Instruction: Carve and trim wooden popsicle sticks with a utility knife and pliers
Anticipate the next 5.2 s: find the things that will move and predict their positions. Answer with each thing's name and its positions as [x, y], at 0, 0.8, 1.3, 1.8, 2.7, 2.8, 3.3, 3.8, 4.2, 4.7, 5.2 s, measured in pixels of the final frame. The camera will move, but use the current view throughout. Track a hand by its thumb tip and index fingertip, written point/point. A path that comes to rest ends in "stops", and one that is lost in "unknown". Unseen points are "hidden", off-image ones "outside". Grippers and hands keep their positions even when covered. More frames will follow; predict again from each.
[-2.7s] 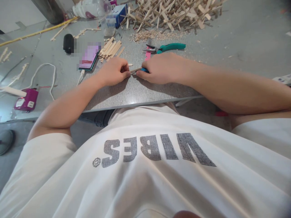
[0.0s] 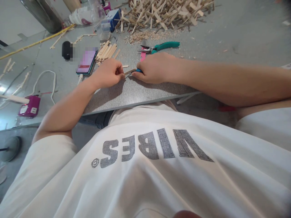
right hand: [131, 75]/[144, 76] [131, 76]/[145, 78] [131, 77]/[145, 78] [131, 76]/[140, 72] [131, 75]/[139, 68] [131, 76]/[139, 68] [132, 75]/[138, 69] [132, 73]/[139, 68] [130, 73]/[138, 68] [130, 75]/[139, 71] [131, 75]/[139, 73]

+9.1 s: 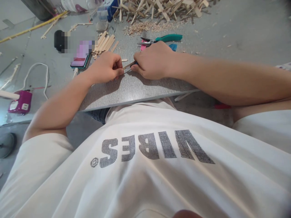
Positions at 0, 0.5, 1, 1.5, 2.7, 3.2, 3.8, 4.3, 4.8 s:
blue and black utility knife: [136, 63] [136, 62] [143, 62] [150, 30] [147, 75] [141, 73] [144, 72] [142, 75] [144, 84]
wooden popsicle stick: [127, 67] [127, 65] [128, 69] [129, 73] [131, 87] [133, 94] [134, 91] stops
left hand: [128, 74]/[120, 74] [122, 72]/[118, 72] [124, 74]/[120, 74] [130, 77]/[122, 79] [136, 108]/[132, 89] [131, 106]/[131, 100] [130, 107]/[132, 96] [125, 99]/[129, 92] [125, 98]/[130, 93]
right hand: [131, 68]/[139, 65] [132, 66]/[141, 64] [132, 67]/[137, 62] [140, 30]/[141, 36] [141, 83]/[150, 86] [131, 79]/[133, 84] [138, 81]/[140, 84] [136, 85]/[140, 87] [142, 91]/[149, 89]

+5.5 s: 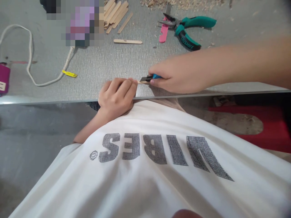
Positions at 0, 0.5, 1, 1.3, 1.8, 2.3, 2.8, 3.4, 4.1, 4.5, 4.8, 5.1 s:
blue and black utility knife: [156, 77] [155, 78] [148, 78] [149, 78] [153, 79] [152, 80] [151, 81] [152, 80] [154, 79] [155, 79] [154, 81] hidden
left hand: [136, 93]/[137, 86] [133, 91]/[136, 85] [131, 88]/[134, 85] [131, 89]/[135, 84] [131, 89]/[136, 83] [131, 90]/[137, 83] [130, 90]/[135, 83] [130, 90]/[135, 83] [131, 90]/[135, 83] [131, 90]/[136, 82] [132, 91]/[135, 78] [131, 92]/[137, 76]
right hand: [147, 84]/[162, 85] [150, 85]/[162, 85] [145, 70]/[157, 84] [151, 79]/[162, 85] [158, 86]/[166, 85] unknown

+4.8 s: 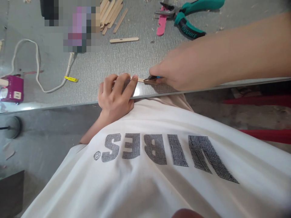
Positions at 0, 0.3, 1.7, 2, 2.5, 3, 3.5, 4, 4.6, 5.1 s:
blue and black utility knife: [156, 78] hidden [155, 78] [157, 77] [159, 71] [157, 71] [156, 72] [155, 65] [154, 53] outside
wooden popsicle stick: [141, 80] [144, 85] [142, 78] [143, 78] [142, 78] [142, 78] [141, 78] [140, 78] [138, 77] [136, 73]
left hand: [133, 91]/[135, 77] [132, 91]/[137, 74] [137, 96]/[148, 87] [137, 96]/[148, 87] [138, 97]/[146, 89] [138, 96]/[146, 89] [137, 95]/[146, 89] [133, 92]/[145, 87] [128, 73]/[125, 58] [141, 89]/[138, 66]

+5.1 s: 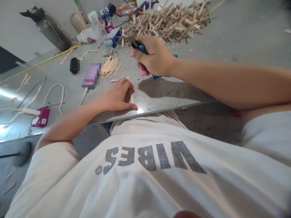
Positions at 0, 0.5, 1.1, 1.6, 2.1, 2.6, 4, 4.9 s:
blue and black utility knife: [144, 51] [146, 57] [144, 59] [142, 77] [138, 83] stops
wooden popsicle stick: [132, 98] [131, 89] [129, 82] [131, 78] [131, 83] stops
left hand: [137, 109]/[133, 93] [133, 98]/[133, 79] [133, 84]/[129, 84] [132, 85]/[128, 89] [133, 89]/[128, 92] [137, 88]/[128, 91] [130, 90]/[127, 92] [131, 88]/[126, 90]
right hand: [130, 53]/[136, 57] [127, 58]/[141, 60] [132, 63]/[141, 69] [137, 84]/[141, 82] [135, 87]/[145, 85] [135, 87]/[144, 85] [131, 88]/[139, 77] [132, 87]/[140, 77]

